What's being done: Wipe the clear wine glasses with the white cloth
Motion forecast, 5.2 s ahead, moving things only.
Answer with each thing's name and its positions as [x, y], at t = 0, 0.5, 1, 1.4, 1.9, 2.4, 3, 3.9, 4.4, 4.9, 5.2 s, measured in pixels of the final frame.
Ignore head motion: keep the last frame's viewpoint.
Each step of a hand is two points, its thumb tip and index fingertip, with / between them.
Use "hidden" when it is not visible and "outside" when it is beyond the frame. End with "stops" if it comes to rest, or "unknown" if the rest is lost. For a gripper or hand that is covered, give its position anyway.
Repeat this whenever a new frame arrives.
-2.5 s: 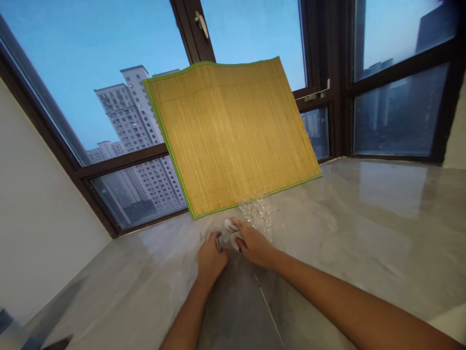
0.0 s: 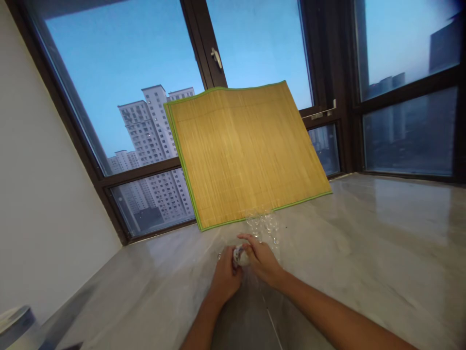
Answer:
white cloth: [242, 257] [273, 219] [291, 222] [289, 224] [291, 231] [289, 232] stops
small clear wine glass: [237, 257] [236, 249] [262, 252] [269, 250] [271, 257] [271, 257] [269, 256] [265, 251] [264, 245] [261, 239] [259, 239]
left hand: [237, 267]/[242, 253] [241, 254]/[234, 246] [275, 259]/[265, 252] [277, 258]/[267, 246] [243, 249]/[246, 249] [264, 259]/[260, 252] [277, 264]/[267, 247] [276, 261]/[267, 241] [277, 256]/[269, 237] [273, 250]/[268, 237] [271, 251]/[266, 238]
right hand: [244, 243]/[237, 236] [292, 205]/[284, 200] [299, 213]/[296, 214] [296, 215]/[292, 218] [301, 216]/[293, 219] [297, 216]/[291, 220] stops

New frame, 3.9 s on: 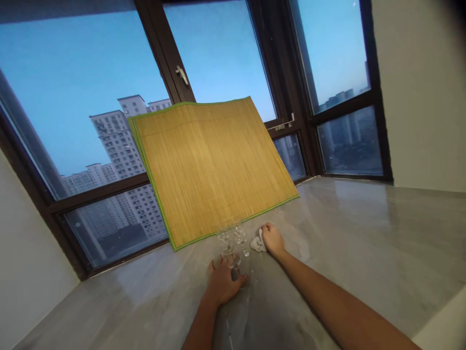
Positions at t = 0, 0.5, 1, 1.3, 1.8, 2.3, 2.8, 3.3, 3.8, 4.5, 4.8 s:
white cloth: [258, 242] [258, 242] [258, 242] [258, 242] [258, 241] [253, 240] [247, 242] [237, 247] [234, 249] [211, 263] [209, 264]
small clear wine glass: [235, 266] [234, 260] [232, 254] [230, 255] [219, 269] [193, 281] [178, 288] [176, 290] [176, 289] [175, 289] [174, 293]
small clear wine glass: [246, 248] [246, 248] [246, 248] [246, 248] [246, 248] [246, 248] [243, 245] [231, 249] [217, 254] [189, 273] [189, 275]
small clear wine glass: [224, 240] [224, 240] [224, 240] [224, 238] [215, 250] [188, 261] [171, 269] [167, 272] stops
small clear wine glass: [240, 234] [240, 234] [240, 234] [240, 234] [240, 234] [240, 234] [236, 233] [225, 238] [213, 241] [186, 258] [184, 262]
left hand: [246, 276]/[239, 254] [247, 271]/[240, 250] [244, 264]/[241, 250] [242, 265]/[239, 251] [233, 284]/[230, 265] [204, 295]/[204, 275] [188, 299]/[190, 279] [184, 302]/[188, 281] [184, 303]/[189, 282] [184, 304]/[189, 280] [181, 308]/[188, 283]
right hand: [265, 226]/[261, 229] [265, 226]/[260, 230] [264, 227]/[260, 231] [264, 227]/[261, 231] [263, 227]/[260, 231] [252, 245]/[250, 233] [238, 256]/[241, 239] [228, 256]/[232, 246] [215, 261]/[221, 253] [190, 279]/[197, 268] [186, 286]/[197, 265]

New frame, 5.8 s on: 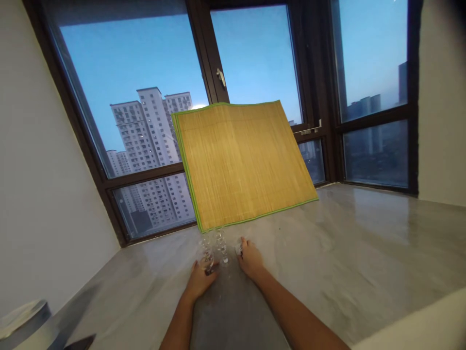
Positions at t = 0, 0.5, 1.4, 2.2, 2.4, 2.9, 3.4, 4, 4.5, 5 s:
white cloth: [240, 248] [243, 246] [243, 246] [251, 236] [249, 235] [249, 227] [256, 227] [252, 236] [254, 236] [249, 237]
small clear wine glass: [208, 262] [207, 263] [207, 267] [237, 245] [236, 244] [242, 244] [246, 246] [245, 249] [247, 247] [242, 246]
left hand: [218, 273]/[219, 264] [217, 272]/[215, 265] [215, 267]/[210, 277] [240, 249]/[235, 242] [239, 247]/[230, 239] [245, 250]/[246, 248] [248, 251]/[243, 243] [243, 255]/[243, 246] [245, 257]/[245, 248] [240, 256]/[239, 246]
right hand: [242, 256]/[242, 239] [245, 254]/[246, 236] [248, 252]/[245, 234] [253, 238]/[260, 227] [249, 236]/[253, 222] [251, 232]/[248, 221] [261, 231]/[254, 220] [258, 232]/[252, 225] [258, 232]/[261, 222] [254, 232]/[250, 226]

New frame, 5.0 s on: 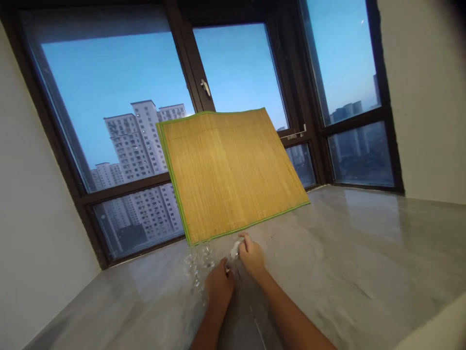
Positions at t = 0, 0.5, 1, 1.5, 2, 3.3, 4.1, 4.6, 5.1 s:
white cloth: [237, 250] [238, 259] [248, 254] [242, 251] [252, 243] [235, 272] [234, 277] [240, 265] [242, 260]
small clear wine glass: [231, 261] [233, 264] [240, 265] [235, 262] [231, 261] [221, 260] [226, 257] [244, 248] [246, 243]
left hand: [228, 272]/[228, 260] [231, 275]/[230, 256] [245, 272]/[239, 258] [243, 269]/[233, 254] [237, 266]/[227, 254] [221, 258]/[212, 252] [221, 261]/[212, 249] unknown
right hand: [242, 244]/[238, 237] [246, 236]/[238, 242] [256, 229]/[250, 237] [244, 239]/[245, 234] [261, 235]/[265, 231] [230, 260]/[228, 249] [221, 270]/[218, 251] [247, 259]/[249, 240] [250, 254]/[253, 239]

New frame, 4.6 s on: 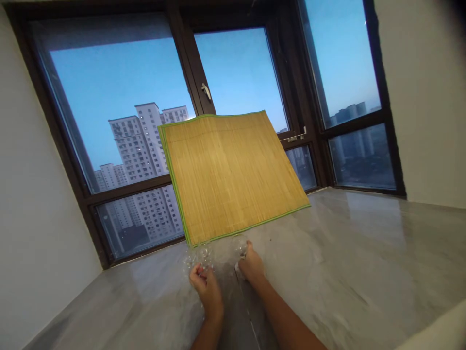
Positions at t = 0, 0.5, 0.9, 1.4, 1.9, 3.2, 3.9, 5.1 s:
white cloth: [239, 267] [241, 262] [240, 265] [240, 267] [233, 262] [236, 250] [230, 254] [228, 255]
small clear wine glass: [242, 250] [244, 245] [243, 246] [245, 239] stops
small clear wine glass: [206, 261] [206, 261] [206, 261] [211, 265] [212, 267] [224, 261] stops
right hand: [246, 261]/[248, 242] [249, 256]/[252, 242] [250, 260]/[253, 246] [249, 261]/[251, 246] [239, 258]/[240, 251] [241, 253]/[239, 236] [236, 252]/[239, 233] [237, 254]/[231, 241]

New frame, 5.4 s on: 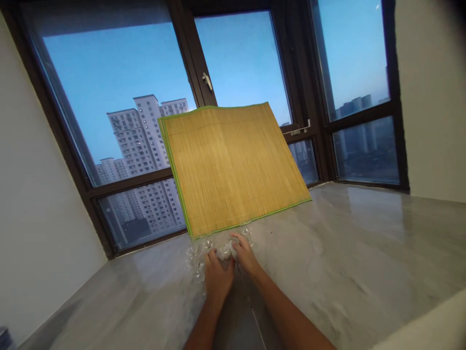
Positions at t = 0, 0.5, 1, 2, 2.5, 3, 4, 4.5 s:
left hand: [229, 256]/[218, 249] [230, 254]/[219, 250] [227, 257]/[218, 249] [223, 249]/[227, 255] [208, 250]/[221, 252] [216, 249]/[214, 249] [220, 251]/[217, 250] [203, 249]/[217, 252]
right hand: [235, 244]/[230, 236] [238, 242]/[243, 226] [232, 248]/[230, 234] [234, 239]/[239, 229] [230, 243]/[232, 233] [229, 245]/[233, 232] [231, 250]/[228, 236] [230, 252]/[230, 235]

